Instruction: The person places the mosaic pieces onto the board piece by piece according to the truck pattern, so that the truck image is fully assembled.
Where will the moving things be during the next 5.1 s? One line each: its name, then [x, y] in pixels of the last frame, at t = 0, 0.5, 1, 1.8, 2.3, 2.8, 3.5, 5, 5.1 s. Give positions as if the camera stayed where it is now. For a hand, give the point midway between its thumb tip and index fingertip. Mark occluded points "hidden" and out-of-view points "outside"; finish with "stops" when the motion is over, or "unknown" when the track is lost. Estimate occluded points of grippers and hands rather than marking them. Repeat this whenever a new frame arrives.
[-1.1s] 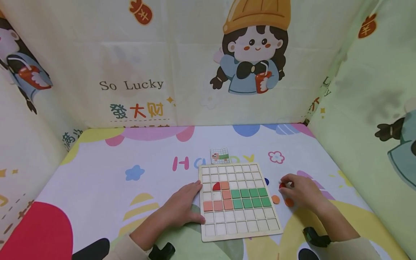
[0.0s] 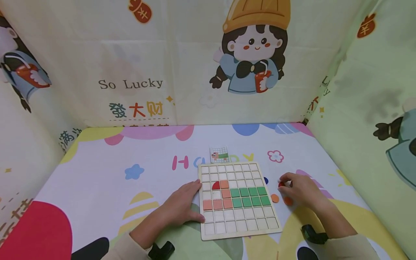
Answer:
red quarter-circle mosaic piece: [281, 184] [277, 181] [251, 180] [224, 186] [216, 189] [210, 192] [207, 196] stops
right hand: [281, 187] [276, 182] [250, 181] [222, 188] [212, 191] [206, 194] [205, 196] stops

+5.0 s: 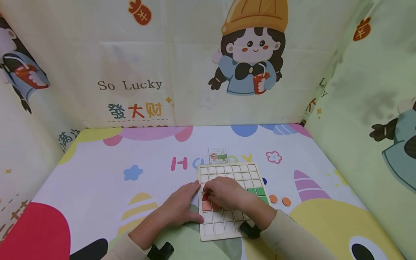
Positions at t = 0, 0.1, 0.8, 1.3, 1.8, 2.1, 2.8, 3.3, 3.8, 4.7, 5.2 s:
right hand: [205, 198] [205, 199] [208, 197] [230, 189] [255, 181] [264, 181] stops

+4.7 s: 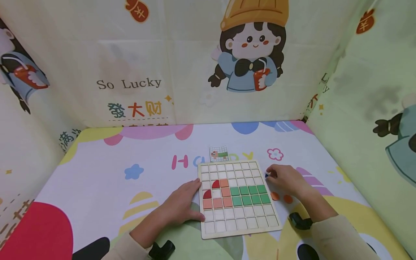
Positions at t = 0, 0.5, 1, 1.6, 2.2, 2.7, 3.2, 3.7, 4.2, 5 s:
blue semicircle mosaic piece: [267, 176] [267, 177] [268, 177] [266, 178] [264, 175] [250, 178] [237, 180] [226, 184] [220, 188] [215, 193]
right hand: [268, 178] [267, 178] [269, 178] [268, 179] [266, 176] [252, 180] [239, 183] [227, 187] [221, 190] [215, 194]

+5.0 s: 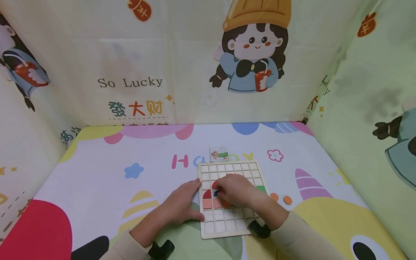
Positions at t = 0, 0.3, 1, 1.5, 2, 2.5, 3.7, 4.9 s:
right hand: [215, 194] [215, 195] [214, 197] [215, 197] [217, 194] [225, 192] [271, 197] [275, 203]

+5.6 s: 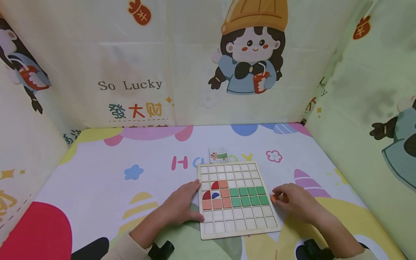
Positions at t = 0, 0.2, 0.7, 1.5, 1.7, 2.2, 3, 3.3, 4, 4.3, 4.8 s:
orange round mosaic piece: [274, 198] [272, 197] [263, 199] [232, 206] [226, 208] [219, 213] stops
right hand: [274, 201] [272, 201] [262, 202] [231, 208] [225, 210] [217, 215] [216, 217] [217, 219] [232, 206] [250, 200] [274, 197]

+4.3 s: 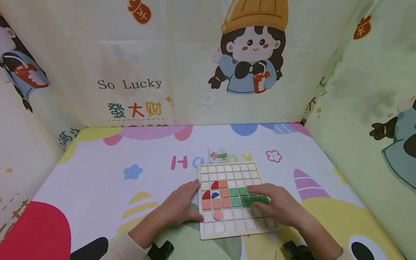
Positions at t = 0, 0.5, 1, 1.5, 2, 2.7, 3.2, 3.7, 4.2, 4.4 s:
orange round mosaic piece: [287, 200] [287, 200] [287, 200] [286, 200] [285, 201] [283, 200] [271, 204] [260, 209] stops
right hand: [250, 200] [274, 197] [284, 199] [288, 203] [286, 206] [283, 204] [272, 208] [260, 213] stops

